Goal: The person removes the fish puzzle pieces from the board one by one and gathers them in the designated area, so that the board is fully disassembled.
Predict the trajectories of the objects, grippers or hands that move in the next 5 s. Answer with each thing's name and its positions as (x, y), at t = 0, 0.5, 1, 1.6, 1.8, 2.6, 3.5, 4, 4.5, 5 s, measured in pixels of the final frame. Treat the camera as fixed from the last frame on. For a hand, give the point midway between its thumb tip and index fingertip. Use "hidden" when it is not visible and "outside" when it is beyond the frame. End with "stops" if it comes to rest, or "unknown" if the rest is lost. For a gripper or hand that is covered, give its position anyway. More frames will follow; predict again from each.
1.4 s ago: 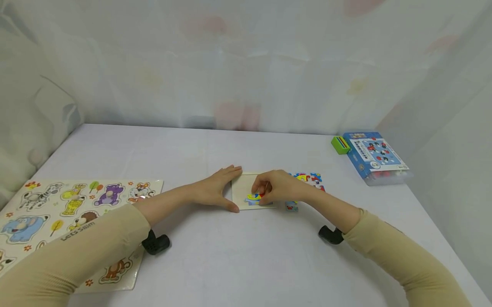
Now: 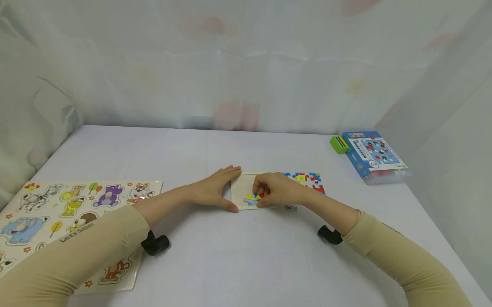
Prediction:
yellow and blue puzzle piece: (252, 200) (252, 200) (252, 199) (253, 199) (256, 196) (282, 188) (304, 200) (306, 204) stops
right hand: (251, 201) (251, 201) (252, 197) (251, 196) (254, 193) (281, 186) (305, 198) stops

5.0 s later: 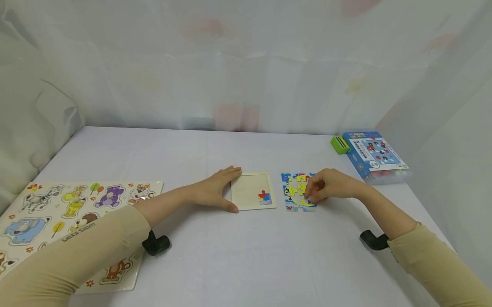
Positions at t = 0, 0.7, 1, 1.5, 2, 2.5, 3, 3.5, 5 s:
red and blue puzzle piece: (264, 199) (264, 199) (264, 199) (264, 199) (264, 198) (264, 198) (264, 198) (265, 198) (281, 195)
right hand: (305, 200) (288, 194) (277, 194) (264, 197) (260, 199) (260, 199) (261, 200) (261, 199) (277, 189)

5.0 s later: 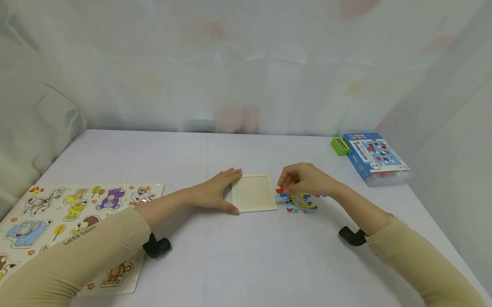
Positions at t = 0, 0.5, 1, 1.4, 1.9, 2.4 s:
red and blue puzzle piece: (281, 196) (303, 191) (319, 199) (325, 204) stops
right hand: (277, 191) (298, 191) (315, 195) (321, 200) stops

